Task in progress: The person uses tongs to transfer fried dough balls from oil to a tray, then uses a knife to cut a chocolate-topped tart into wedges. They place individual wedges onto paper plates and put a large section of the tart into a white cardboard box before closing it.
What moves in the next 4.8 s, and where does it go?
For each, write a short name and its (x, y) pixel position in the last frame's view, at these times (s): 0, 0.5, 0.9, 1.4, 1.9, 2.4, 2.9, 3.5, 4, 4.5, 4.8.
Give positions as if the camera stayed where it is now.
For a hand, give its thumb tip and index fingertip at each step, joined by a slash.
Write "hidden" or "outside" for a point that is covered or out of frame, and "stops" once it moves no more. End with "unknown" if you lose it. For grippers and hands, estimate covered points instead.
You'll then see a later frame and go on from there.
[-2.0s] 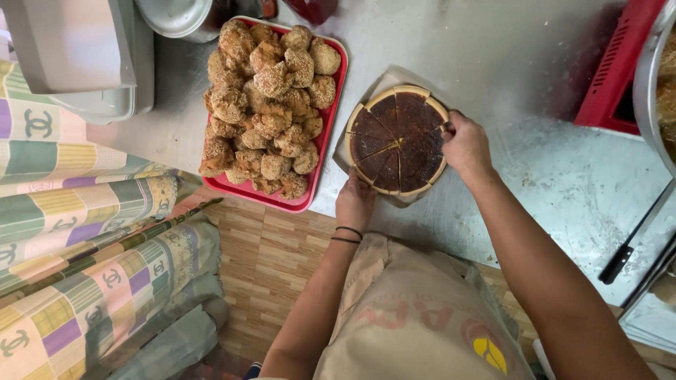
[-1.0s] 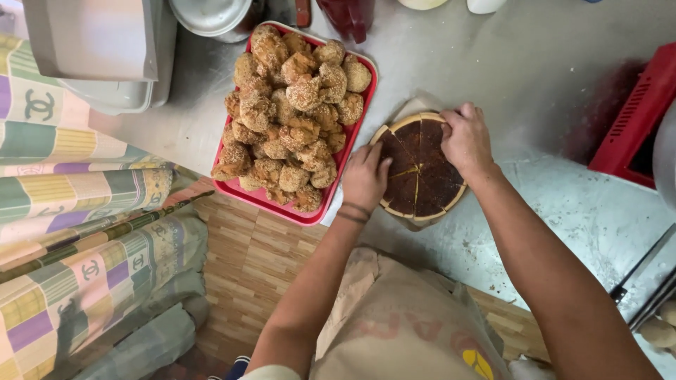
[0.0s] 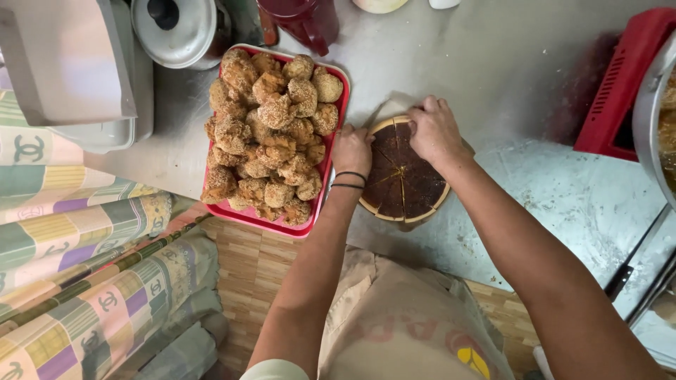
sliced chocolate-topped tart in cardboard base: (402, 170) (400, 169) (398, 171) (401, 170) (405, 170) (399, 181) (399, 181) (401, 179) (377, 232) stops
white cardboard box lid: (63, 59) (63, 59) (63, 59) (63, 59) (63, 59) (63, 59) (63, 59) (63, 59) (63, 59) (67, 92) (152, 159)
left hand: (371, 138)/(365, 137) (380, 130)/(375, 126) (371, 128)/(371, 124) (403, 124)/(413, 119) (405, 126)/(414, 121) (332, 295)/(339, 276) (302, 295)/(301, 280) (361, 208)/(351, 196) (184, 168)/(205, 174) (124, 140)/(135, 136) (184, 248)/(177, 248)
right hand: (407, 124)/(404, 118) (412, 123)/(406, 119) (415, 126)/(406, 120) (436, 144)/(442, 134) (456, 148)/(459, 139) (450, 302)/(453, 285) (487, 197)/(487, 188) (473, 159)/(475, 151) unknown

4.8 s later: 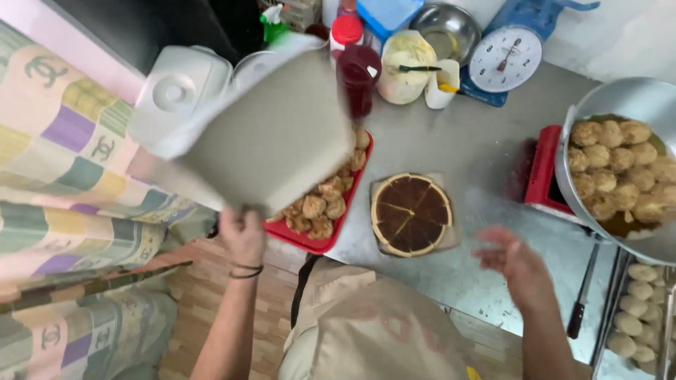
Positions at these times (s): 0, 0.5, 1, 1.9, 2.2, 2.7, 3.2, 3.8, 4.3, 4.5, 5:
white cardboard box lid: (264, 132) (453, 220) (418, 188) (420, 208) stops
left hand: (250, 214)/(248, 210) (383, 198)/(374, 166) (392, 206)/(374, 196) (394, 231)/(372, 224) (396, 231)/(372, 223) (393, 225)/(375, 223) (387, 222)/(374, 218) (383, 223)/(374, 220) (386, 226)/(373, 224) (392, 231)/(379, 234) (387, 240)/(382, 247)
right hand: (516, 243)/(488, 233) (517, 226)/(500, 210) (465, 203)/(468, 192) (459, 223)/(461, 211) (460, 225)/(461, 216) (460, 218)/(462, 218) (454, 220)/(457, 218) (453, 211)/(453, 213) (454, 211)/(453, 208) (455, 211)/(453, 210) (459, 224)/(459, 225)

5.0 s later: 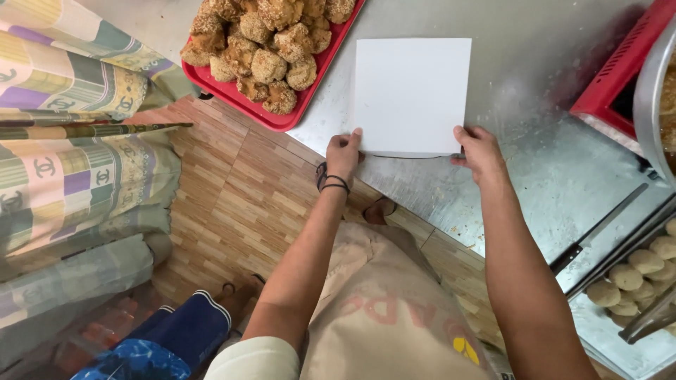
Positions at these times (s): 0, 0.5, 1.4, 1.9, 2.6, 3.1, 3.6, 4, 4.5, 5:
left hand: (357, 131)/(354, 140) (360, 133)/(354, 141) (362, 140)/(352, 145) (361, 142)/(353, 144) (360, 143)/(351, 144) (364, 144)/(352, 143) (360, 147)/(353, 145) (371, 99)/(350, 82) (372, 63)/(355, 58) (371, 53)/(359, 34)
right hand: (458, 126)/(460, 129) (459, 127)/(459, 136) (458, 128)/(458, 139) (461, 128)/(460, 138) (461, 129)/(461, 136) (453, 137)/(448, 144) (452, 140)/(455, 135) (455, 123)/(477, 99) (443, 110)/(468, 87) (446, 103)/(472, 75)

